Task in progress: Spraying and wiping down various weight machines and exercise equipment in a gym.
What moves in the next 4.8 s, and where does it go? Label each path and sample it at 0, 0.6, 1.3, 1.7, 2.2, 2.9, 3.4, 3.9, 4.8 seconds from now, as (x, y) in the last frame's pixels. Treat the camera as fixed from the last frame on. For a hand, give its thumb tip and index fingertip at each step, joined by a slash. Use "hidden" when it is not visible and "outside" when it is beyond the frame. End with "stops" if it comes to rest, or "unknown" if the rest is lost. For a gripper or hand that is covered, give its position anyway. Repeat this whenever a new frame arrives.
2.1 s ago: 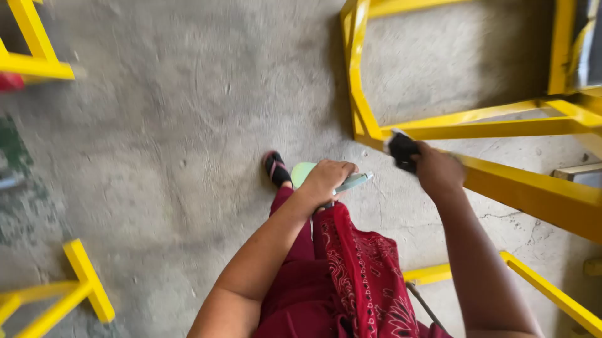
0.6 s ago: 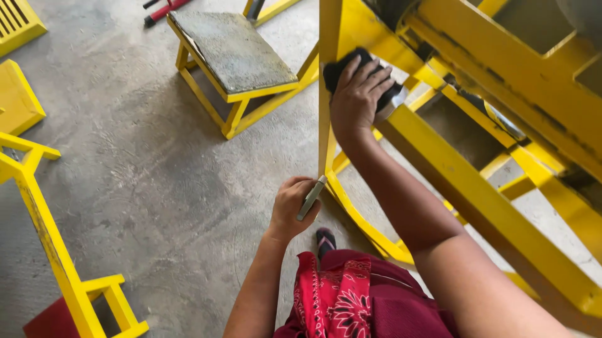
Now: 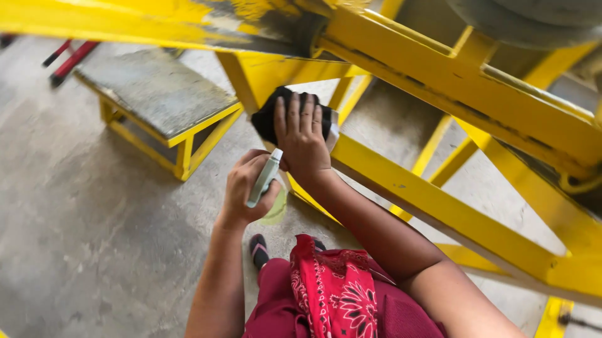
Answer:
pale green spray bottle: (268, 191) (312, 172) (329, 183) (333, 176) (401, 148) (436, 110) (457, 98) (471, 93) (428, 104)
black and white cleaning cloth: (293, 118) (513, 229) (521, 244) (402, 174) (519, 113) outside outside outside outside
left hand: (271, 179)/(277, 164) (326, 167)/(354, 158) (346, 176)/(373, 147) (349, 173)/(370, 146) (459, 139)/(458, 130) (461, 101)/(488, 80) (468, 99)/(504, 73) (477, 89)/(509, 70) (453, 100)/(472, 87)
right hand: (282, 133)/(283, 97) (472, 228)/(510, 213) (482, 241)/(519, 237) (384, 181)/(400, 171) (548, 148)/(519, 118) (573, 96)/outside outside outside (594, 99)/outside

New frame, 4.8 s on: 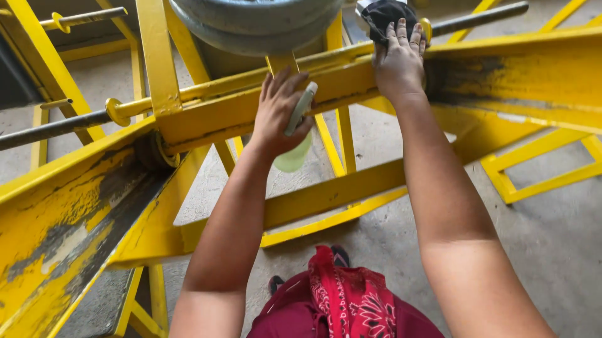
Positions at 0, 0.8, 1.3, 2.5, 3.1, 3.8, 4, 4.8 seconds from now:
pale green spray bottle: (295, 134) (233, 147) (231, 166) (214, 169) (225, 167) (224, 166) (225, 167) (269, 134)
black and white cleaning cloth: (388, 19) (271, 92) (342, 68) (153, 8) outside (154, 34) (153, 73) outside
left hand: (308, 118)/(310, 100) (235, 131)/(239, 114) (244, 155)/(235, 133) (222, 164)/(205, 143) (230, 163)/(211, 142) (231, 167)/(210, 149) (235, 171)/(214, 151) (275, 92)/(271, 91)
right hand: (379, 44)/(393, 22) (265, 132)/(255, 101) (341, 103)/(340, 65) (137, 30)/outside outside (148, 62)/(140, 31) (158, 95)/(150, 79) (382, 14)/(372, 2)

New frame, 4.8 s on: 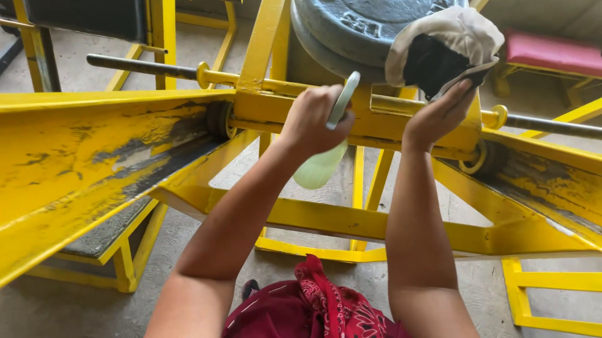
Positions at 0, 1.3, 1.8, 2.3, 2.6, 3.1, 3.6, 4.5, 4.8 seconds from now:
pale green spray bottle: (325, 143) (305, 127) (296, 142) (297, 146) (301, 143) (306, 139) (307, 141) (300, 143) (302, 140)
black and white cleaning cloth: (442, 54) (457, 48) outside (391, 13) (395, 13) outside outside outside outside
left hand: (347, 111)/(343, 108) (319, 104)/(324, 99) (314, 121)/(317, 117) (314, 124)/(319, 124) (317, 125)/(322, 124) (321, 125)/(327, 120) (319, 131)/(328, 122) stops
right hand: (468, 85)/(462, 72) (435, 60)/(451, 42) outside (392, 29)/(389, 35) (383, 27)/(387, 12) outside outside outside outside

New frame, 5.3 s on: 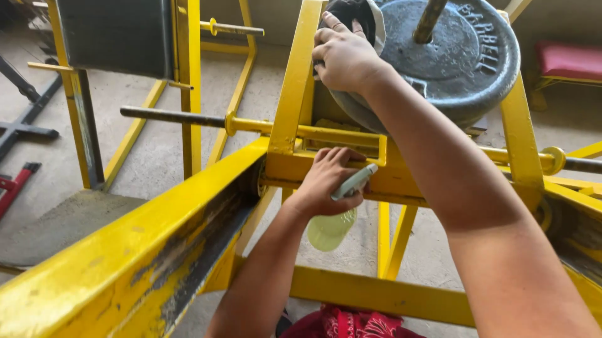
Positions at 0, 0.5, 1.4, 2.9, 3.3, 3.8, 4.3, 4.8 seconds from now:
black and white cleaning cloth: (353, 25) (388, 100) (378, 84) (514, 61) (486, 108) (448, 153) (418, 164) (396, 163)
right hand: (318, 66)/(312, 56) (380, 143)/(367, 128) (358, 116)/(355, 86) (530, 58)/(512, 54) (450, 126)/(456, 129) (444, 180)/(464, 151) (422, 198)/(422, 159) (388, 200)/(393, 168)

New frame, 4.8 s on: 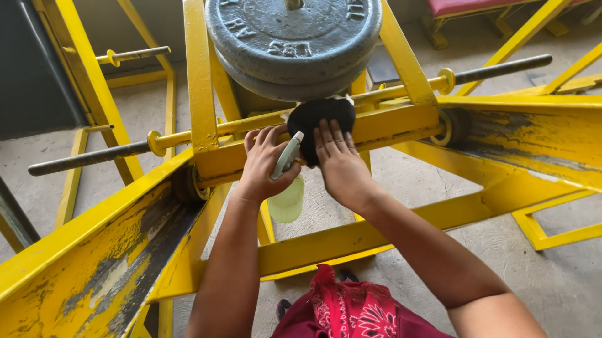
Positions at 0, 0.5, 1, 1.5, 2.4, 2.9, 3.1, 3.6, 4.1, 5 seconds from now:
pale green spray bottle: (286, 182) (300, 177) (308, 216) outside outside outside outside outside outside outside
black and white cleaning cloth: (321, 125) (358, 199) (351, 229) (405, 224) (376, 230) (222, 304) outside outside (207, 286) (273, 269)
left hand: (297, 168)/(298, 151) (303, 164)/(309, 147) (305, 203)/(317, 188) outside/(367, 331) outside outside outside outside outside outside
right hand: (326, 160)/(320, 130) (357, 224)/(360, 193) (325, 237)/(341, 221) (389, 244)/(390, 217) (353, 244)/(365, 218) (212, 332)/(214, 314) outside outside (212, 308)/(201, 292) (263, 274)/(263, 264)

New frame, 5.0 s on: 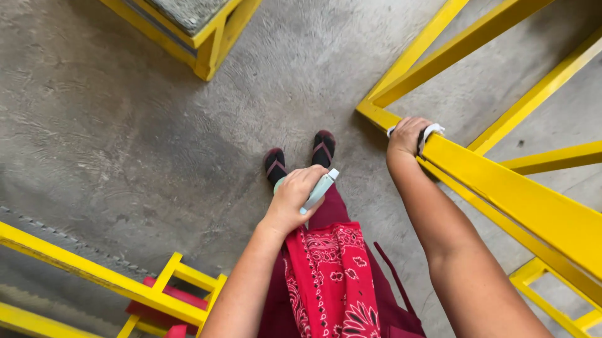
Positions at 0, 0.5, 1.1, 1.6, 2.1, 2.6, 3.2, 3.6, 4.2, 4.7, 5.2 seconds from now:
pale green spray bottle: (309, 192) (314, 152) (319, 185) (272, 272) (289, 215) (334, 137) (375, 71) outside outside outside outside
black and white cleaning cloth: (421, 137) (391, 127) (419, 138) (478, 176) (353, 179) (439, 84) (447, 75) (411, 4) (373, 82) outside (404, 96)
left hand: (323, 195)/(325, 172) (326, 162)/(334, 142) (332, 198)/(349, 178) (287, 275)/(300, 257) (320, 222)/(330, 203) (372, 132)/(372, 121) (379, 95)/(402, 61) (335, 2)/outside outside outside outside
right hand: (406, 128)/(417, 118) (378, 124)/(384, 112) (403, 134)/(412, 119) (455, 176)/(464, 164) (381, 183)/(364, 169) (519, 75)/(457, 57) (471, 90)/(437, 71) (442, 15)/outside (383, 82)/(380, 78) outside (404, 85)/(405, 85)

